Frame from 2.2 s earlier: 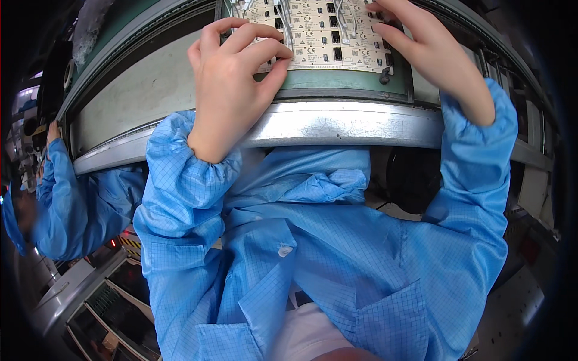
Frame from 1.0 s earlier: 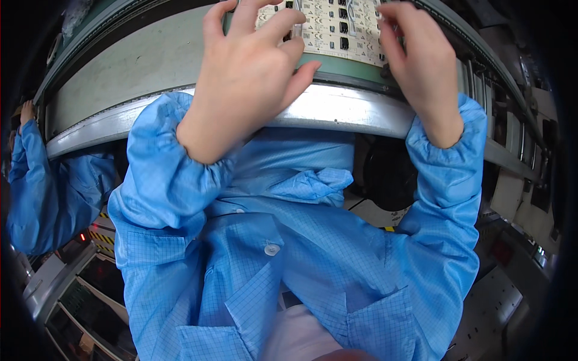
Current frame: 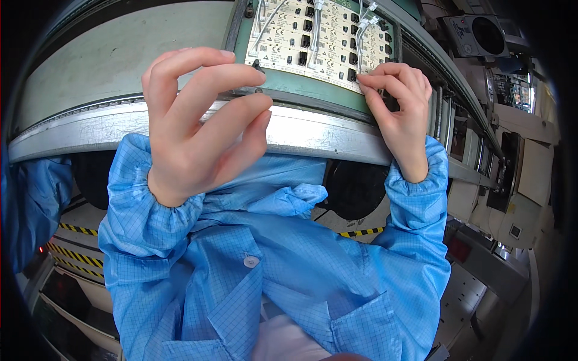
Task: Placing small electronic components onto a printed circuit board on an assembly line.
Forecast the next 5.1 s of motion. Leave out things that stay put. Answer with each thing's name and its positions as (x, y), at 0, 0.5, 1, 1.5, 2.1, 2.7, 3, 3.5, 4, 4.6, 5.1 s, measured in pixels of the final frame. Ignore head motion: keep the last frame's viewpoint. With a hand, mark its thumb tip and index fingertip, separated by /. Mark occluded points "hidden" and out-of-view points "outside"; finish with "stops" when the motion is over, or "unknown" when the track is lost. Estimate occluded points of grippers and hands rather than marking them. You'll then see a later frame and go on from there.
left hand: (239, 113)/(255, 102) outside outside (362, 9)/outside (357, 8)/(368, 6) (369, 13)/(373, 8) (373, 12)/(373, 7) outside outside outside outside
right hand: (368, 88)/(366, 81) (370, 1)/outside (374, 8)/outside outside (380, 18)/(376, 15) (384, 25)/(381, 21) (388, 22)/(384, 17) (400, 19)/(394, 11) (398, 19)/(391, 12) (399, 22)/(392, 15) (402, 20)/(396, 15)

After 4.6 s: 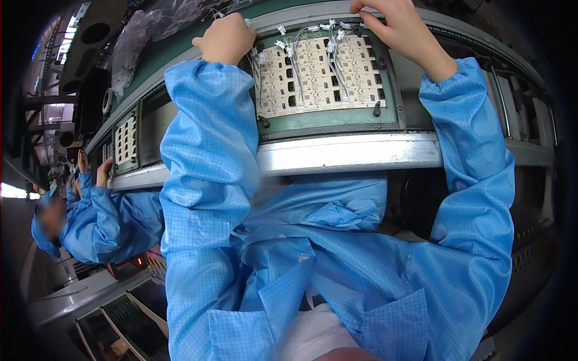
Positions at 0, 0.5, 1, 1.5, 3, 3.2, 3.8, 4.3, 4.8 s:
green carrier tray with circuit board panel: (316, 75) (316, 75) (316, 75) (316, 75) (316, 75) (316, 75) (316, 75) (316, 75) (334, 58)
left hand: (254, 33)/(238, 30) (262, 36)/(269, 33) (260, 27)/(268, 22) (181, 67)/(185, 56) (271, 24)/(276, 22) (267, 24)/(272, 21) (273, 33)/(270, 31) (279, 33)/(281, 23) (147, 78)/(145, 67)
right hand: (367, 16)/(358, 14) (366, 13)/(359, 11) (363, 1)/outside (296, 23)/(292, 26) (277, 22)/(279, 15) (274, 22)/(272, 12) (285, 3)/(286, 1) (286, 10)/(292, 7) (253, 75)/(234, 46)

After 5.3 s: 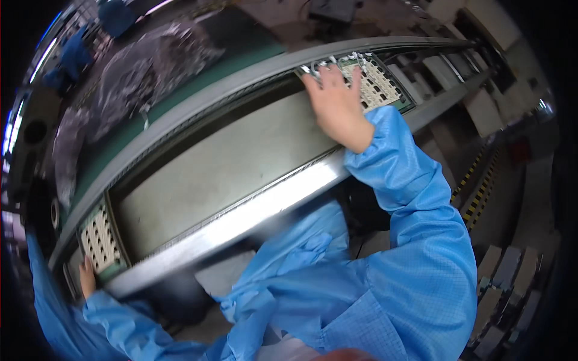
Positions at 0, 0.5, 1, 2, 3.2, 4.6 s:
green carrier tray with circuit board panel: (359, 88) (442, 62) (454, 59) hidden hidden hidden
green carrier tray with circuit board panel HT-AM-33: (99, 240) (99, 250) (87, 270) (171, 179) stops
large clear plastic bag of wires: (149, 72) (149, 72) (149, 72) (134, 79) (191, 54) (151, 56)
bunch of grey wires with white connectors: hidden hidden hidden (170, 76) (198, 68) (148, 71)
left hand: (89, 258)/(83, 255) (89, 273)/(79, 264) (71, 280)/(71, 275) (161, 69)/(157, 55) (186, 68)/(199, 48) (136, 87)/(140, 56)
right hand: (326, 99)/(312, 74) (445, 69)/(450, 61) (458, 71)/(462, 59) (174, 62)/(167, 64) (211, 61)/(196, 40) (214, 29)/(209, 16)

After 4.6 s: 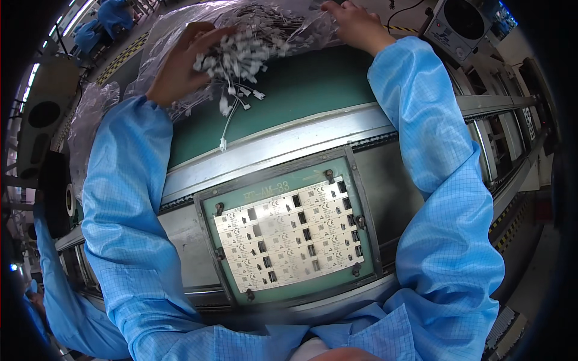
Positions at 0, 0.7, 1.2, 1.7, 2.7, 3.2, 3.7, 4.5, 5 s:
large clear plastic bag of wires: (244, 32) (241, 39) (244, 28) (176, 89) (162, 95) stops
bunch of grey wires with white connectors: (242, 54) (237, 78) (263, 74) (232, 90) (253, 131) stops
grey wire with white connectors: hidden hidden hidden hidden hidden hidden (243, 173) (249, 173) (254, 183)
grey wire with white connectors: hidden hidden hidden hidden hidden hidden (169, 243) (177, 224) (197, 197)
left hand: (210, 70)/(233, 29) (191, 87)/(220, 34) (206, 65)/(237, 15) (230, 102)/(199, 62) (230, 121)/(236, 110) (187, 110)/(181, 107) (184, 216)/(180, 197) (187, 210)/(185, 203) (212, 200)/(211, 193)
right hand: (333, 24)/(326, 4) (214, 45)/(230, 37) (295, 11)/(294, 5) (227, 47)/(216, 49) (288, 57)/(280, 45) (283, 65)/(281, 59) (275, 176)/(269, 160) (287, 189)/(284, 184) (300, 113)/(288, 109)

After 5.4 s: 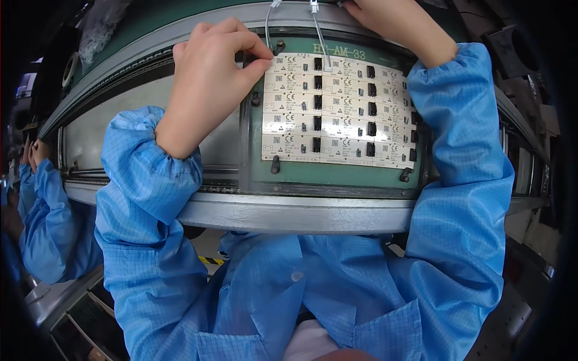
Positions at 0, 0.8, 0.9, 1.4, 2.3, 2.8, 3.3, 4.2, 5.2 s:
grey wire with white connectors: hidden hidden (412, 1) (404, 40) (384, 52) (376, 41) stops
grey wire with white connectors: hidden hidden hidden hidden (283, 3) (268, 45) (271, 48) stops
grey wire with white connectors: hidden hidden hidden hidden hidden hidden hidden (377, 17) (322, 58)
left hand: (259, 63)/(260, 59) (255, 76)/(266, 67) (249, 37)/(260, 27) outside (254, 31)/(260, 22) (266, 83)/(266, 77) (253, 81)/(256, 77) outside unknown
right hand: (346, 2)/(345, 3) outside (439, 32)/(433, 27) (408, 81)/(409, 73) (399, 69)/(390, 58) outside (448, 26)/(447, 25) (377, 60)/(374, 46) (363, 100)/(346, 87)

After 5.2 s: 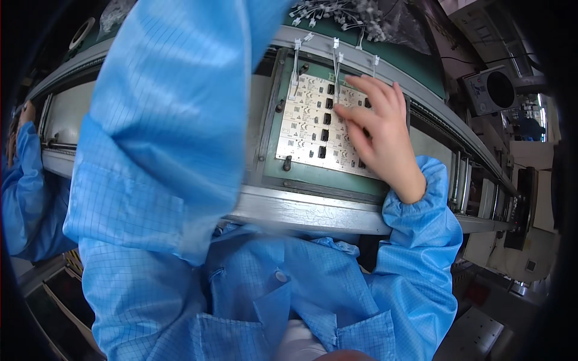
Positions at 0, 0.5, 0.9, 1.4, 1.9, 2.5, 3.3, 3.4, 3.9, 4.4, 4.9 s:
grey wire with white connectors: hidden hidden (304, 82) (293, 75) (292, 80) stops
grey wire with white connectors: hidden (335, 75) (339, 78) hidden hidden (418, 109) (380, 102) (378, 101) (389, 112) stops
grey wire with white connectors: hidden hidden hidden hidden hidden hidden hidden hidden (275, 89) (291, 99) (287, 97)
left hand: outside outside (290, 114)/(290, 108) (274, 107)/(277, 102) (273, 108)/(274, 104) (288, 74)/(294, 61) (355, 35)/(352, 34) (346, 38)/(344, 37) (240, 82)/(255, 71) (271, 135)/(278, 132) (267, 131)/(275, 126)
right hand: (354, 123)/(343, 110) (357, 70)/(340, 51) (349, 61)/(346, 57) (399, 61)/(398, 57) (433, 106)/(437, 107) (395, 117)/(395, 105) (379, 119)/(378, 112) (378, 119)/(377, 112) (408, 98)/(403, 84) (438, 81)/(438, 78) (445, 70)/(447, 70)

